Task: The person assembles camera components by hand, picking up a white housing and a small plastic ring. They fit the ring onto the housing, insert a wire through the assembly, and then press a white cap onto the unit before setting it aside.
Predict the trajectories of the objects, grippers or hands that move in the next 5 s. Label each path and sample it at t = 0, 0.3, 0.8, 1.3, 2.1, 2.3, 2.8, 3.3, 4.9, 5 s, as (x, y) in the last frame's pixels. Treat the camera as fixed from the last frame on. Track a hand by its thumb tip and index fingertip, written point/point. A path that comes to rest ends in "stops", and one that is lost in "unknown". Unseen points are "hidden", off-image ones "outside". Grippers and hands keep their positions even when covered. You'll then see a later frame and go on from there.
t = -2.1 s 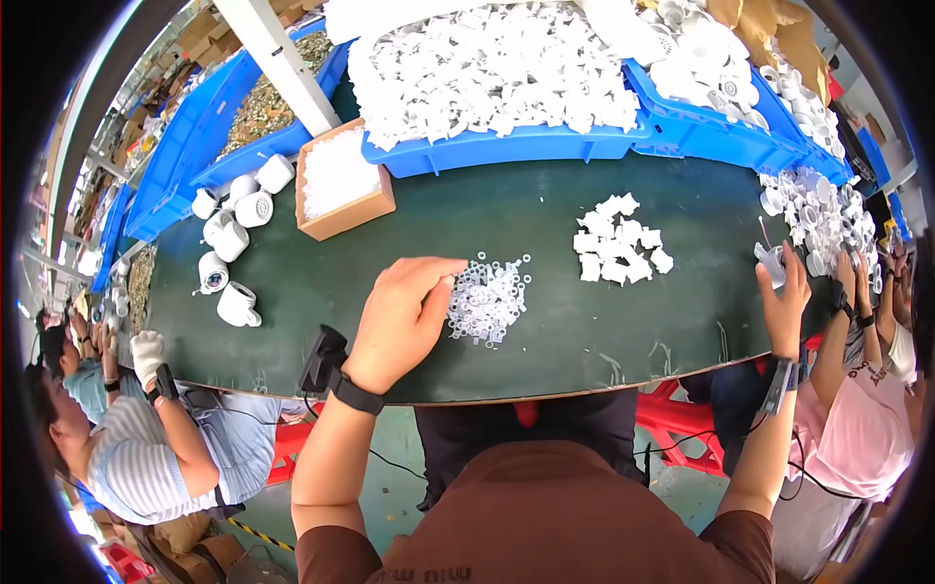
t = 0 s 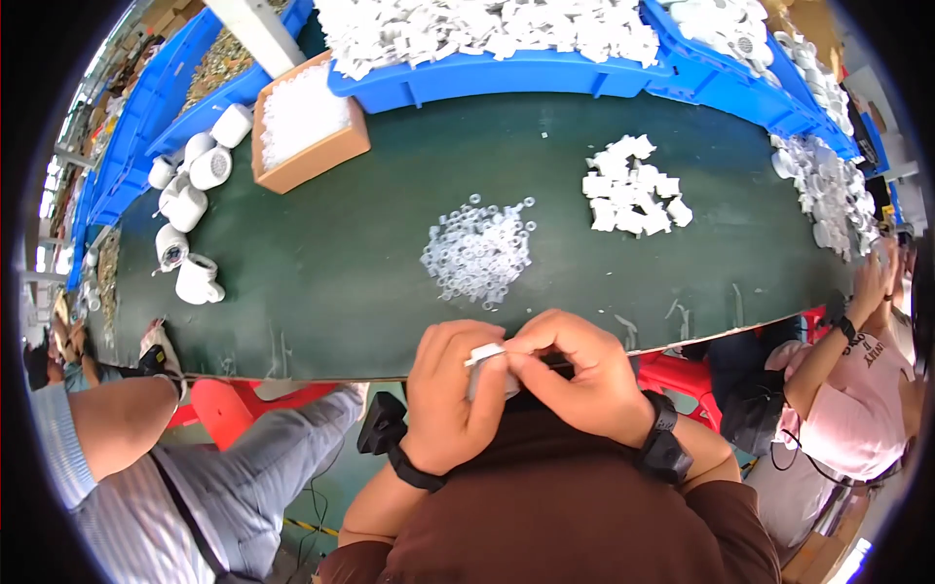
white camera housing with wire: (494, 377) (487, 374) (490, 387) (472, 390) (463, 372) (467, 372) (455, 372) (468, 365) stops
small white plastic cap: (602, 216) (602, 214) (543, 312) (517, 319) (476, 352) (472, 352) (447, 355) (481, 341) stops
small clear plastic ring: hidden hidden hidden hidden hidden hidden hidden (540, 251) (482, 334) (481, 334)
left hand: (499, 360)/(497, 345) (490, 357)/(492, 348) (491, 357)/(504, 353) (469, 358)/(482, 347) (473, 364)/(468, 324) (480, 366)/(471, 327) (464, 361)/(458, 336) (484, 352)/(475, 325) (484, 352)/(471, 343) (485, 351)/(472, 343)
right hand: (519, 361)/(510, 353) (610, 232)/(613, 210) (561, 311)/(549, 275) (520, 340)/(503, 297) (486, 371)/(476, 332) (481, 376)/(478, 334) (522, 332)/(511, 303) (545, 263)/(547, 259) (496, 339)/(488, 330) (495, 339)/(487, 330)

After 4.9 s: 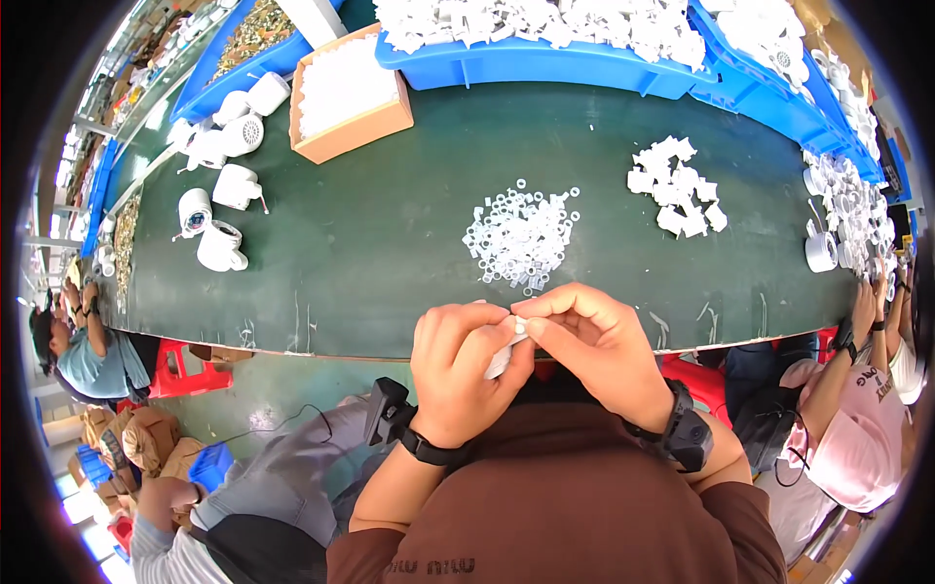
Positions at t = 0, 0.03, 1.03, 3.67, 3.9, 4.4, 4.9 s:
white camera housing with wire: (501, 355) (500, 354) (247, 205) (227, 182) stops
white camera housing with wire: (821, 251) (821, 251) (821, 251) (536, 351) (548, 345) (539, 365) (543, 368)
small white plastic cap: hidden hidden hidden hidden (699, 221) (698, 226) (595, 298)
white camera housing with wire: (221, 248) (221, 248) (203, 226) (198, 210) stops
left hand: (517, 340)/(508, 330) (519, 340)/(510, 330) (257, 210)/(227, 184) (536, 338)/(537, 319) (546, 331)/(549, 312) (536, 339)/(544, 334) (542, 340)/(553, 334)
right hand: (534, 328)/(527, 318) (533, 327)/(526, 318) (581, 299)/(578, 297) (565, 331)/(561, 324) (563, 324)/(562, 314) (671, 253)/(676, 232) (605, 303)/(600, 264)

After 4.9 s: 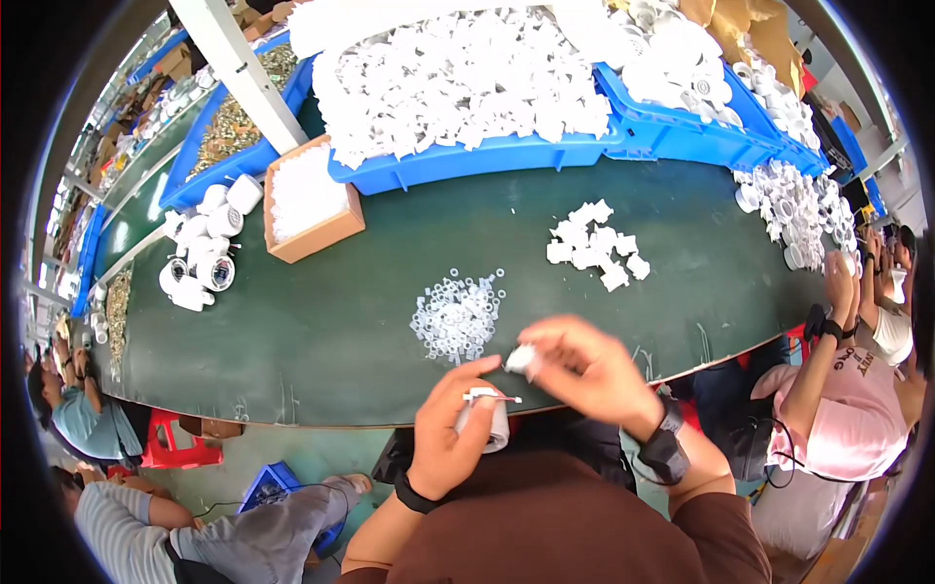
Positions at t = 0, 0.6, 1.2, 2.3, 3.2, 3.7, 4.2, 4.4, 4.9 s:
white camera housing with wire: (485, 422) (483, 435) (455, 399) (448, 406) (466, 408) (469, 404) (470, 407) (462, 407) (459, 414)
small white plastic cap: (522, 359) (493, 376) (481, 384) (462, 389) (482, 391) (482, 389) (479, 387) (477, 387) (475, 398)
small clear plastic ring: hidden hidden hidden hidden (500, 293) (492, 386) (480, 380) (484, 382) (481, 395)
left hand: (485, 400)/(494, 394) (486, 395)/(498, 385) (467, 391)/(471, 355) (468, 400)/(468, 373) (483, 405)/(485, 381) (483, 402)/(481, 379) (485, 400)/(476, 384) (480, 397)/(468, 383) (474, 409)/(470, 398)
right hand: (539, 362)/(529, 330) (510, 383)/(488, 356) (489, 403)/(481, 368) (481, 405)/(479, 368) (513, 297)/(510, 289) (506, 387)/(492, 377) (487, 391)/(476, 381) (495, 383)/(481, 374) (495, 393)/(481, 384)

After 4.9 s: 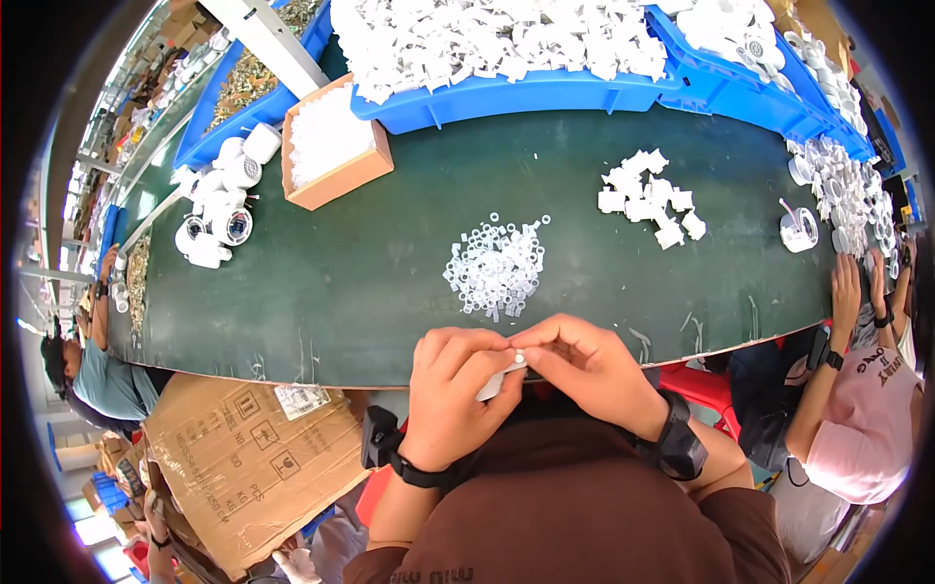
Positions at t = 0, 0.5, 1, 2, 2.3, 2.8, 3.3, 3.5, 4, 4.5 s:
white camera housing with wire: (495, 381) (248, 221) stops
white camera housing with wire: (798, 229) (798, 229) (767, 253) (498, 383) (509, 371) (494, 376) (490, 379) (489, 379) (480, 375) (476, 369)
small white plastic cap: (694, 226) (694, 226) (694, 226) (694, 226) (694, 226) (694, 226) (685, 257) (679, 266) (634, 293) (496, 354)
left hand: (509, 370)/(507, 359) (352, 278)/(286, 257) (475, 348)/(478, 329) (512, 369)/(504, 340) (508, 361)/(514, 341) (493, 356)/(494, 352) (489, 356)/(491, 353) (487, 355)/(489, 352) (470, 347)/(481, 344) (483, 352)/(483, 327)
right hand: (534, 355)/(519, 344) (733, 249)/(744, 234) (764, 257)/(776, 225) (525, 375)/(515, 360) (529, 353)/(525, 345) (634, 280)/(637, 256) (690, 258)/(704, 226) (701, 270)/(706, 240) (640, 306)/(632, 275) (509, 373)/(489, 331)

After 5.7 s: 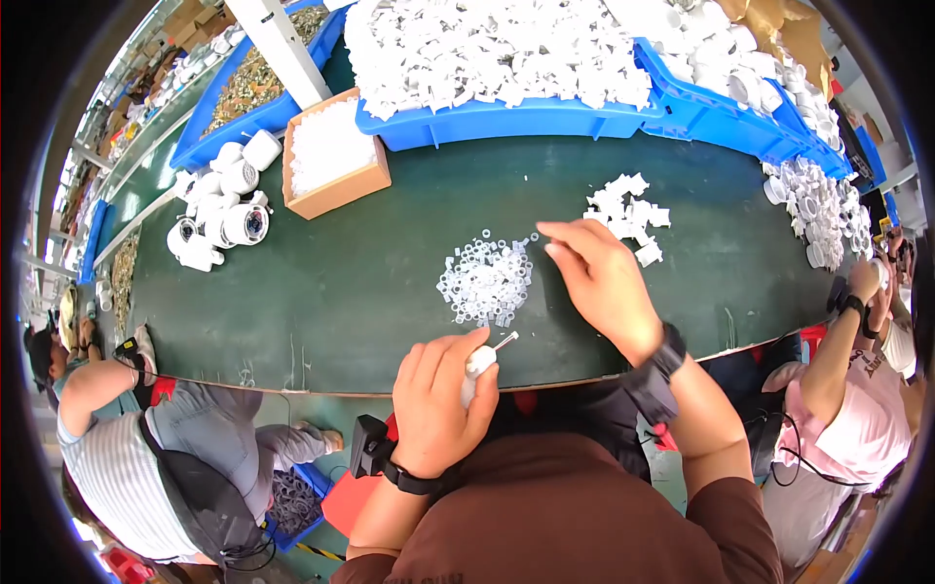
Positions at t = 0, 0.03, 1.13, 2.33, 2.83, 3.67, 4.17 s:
white camera housing with wire: (475, 380) (476, 378) (480, 382) (452, 394) (320, 303) (201, 295) (201, 295)
white camera housing with wire: hidden hidden hidden (782, 263) (782, 263) (753, 248) (569, 350)
small white plastic cap: (481, 359) (483, 359) (490, 370) (449, 348) hidden hidden hidden
small clear plastic ring: (533, 237) (533, 237) (492, 351) (465, 349) hidden hidden hidden
left hand: (489, 369)/(480, 345) (489, 366)/(479, 343) (496, 373)/(489, 356) (419, 347)/(432, 346) (359, 306)/(338, 279) (330, 314)/(308, 289) (527, 401)/(518, 349)
right hand: (553, 251)/(545, 235) (549, 244)/(541, 227) (505, 361)/(497, 352) (480, 370)/(465, 348) (579, 327)/(571, 319) (736, 255)/(763, 227) (563, 389)/(569, 307)

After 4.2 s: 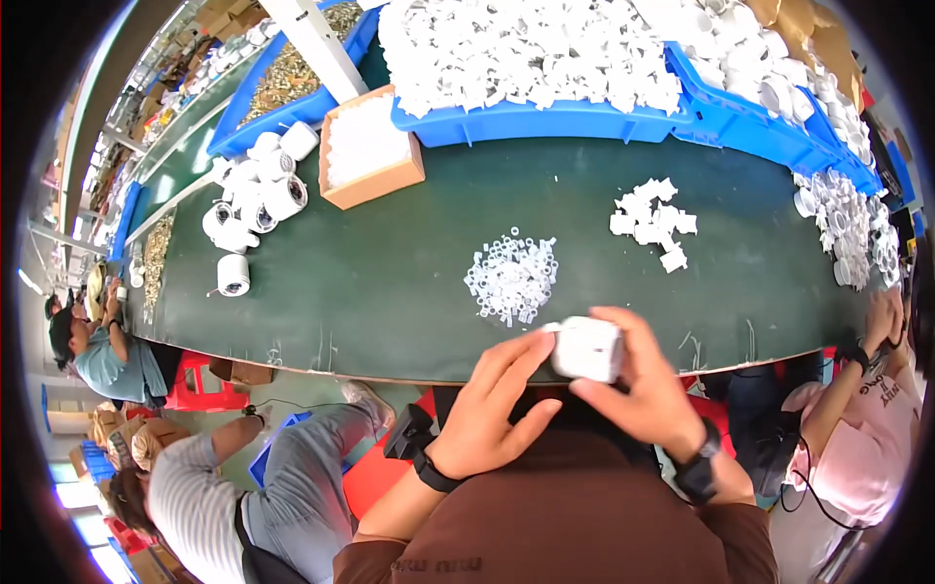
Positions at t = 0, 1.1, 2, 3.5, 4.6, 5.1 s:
white camera housing with wire: (587, 350) (524, 368) (552, 371) (482, 364) (493, 366) (497, 361)
small white plastic cap: (673, 260) (673, 260) (667, 284) (510, 350) (524, 357) (524, 361)
small clear plastic ring: hidden hidden hidden hidden (567, 311) (533, 357)
left hand: (547, 398)/(542, 346) (527, 363)/(527, 349) (517, 359)/(527, 357) (524, 371)/(518, 335) (524, 368)/(522, 342) (529, 375)/(525, 348)
right hand: (584, 389)/(597, 309) (543, 363)/(538, 353) (668, 293)/(665, 271) (528, 372)/(520, 332) (574, 321)/(567, 310) (544, 367)/(531, 353)

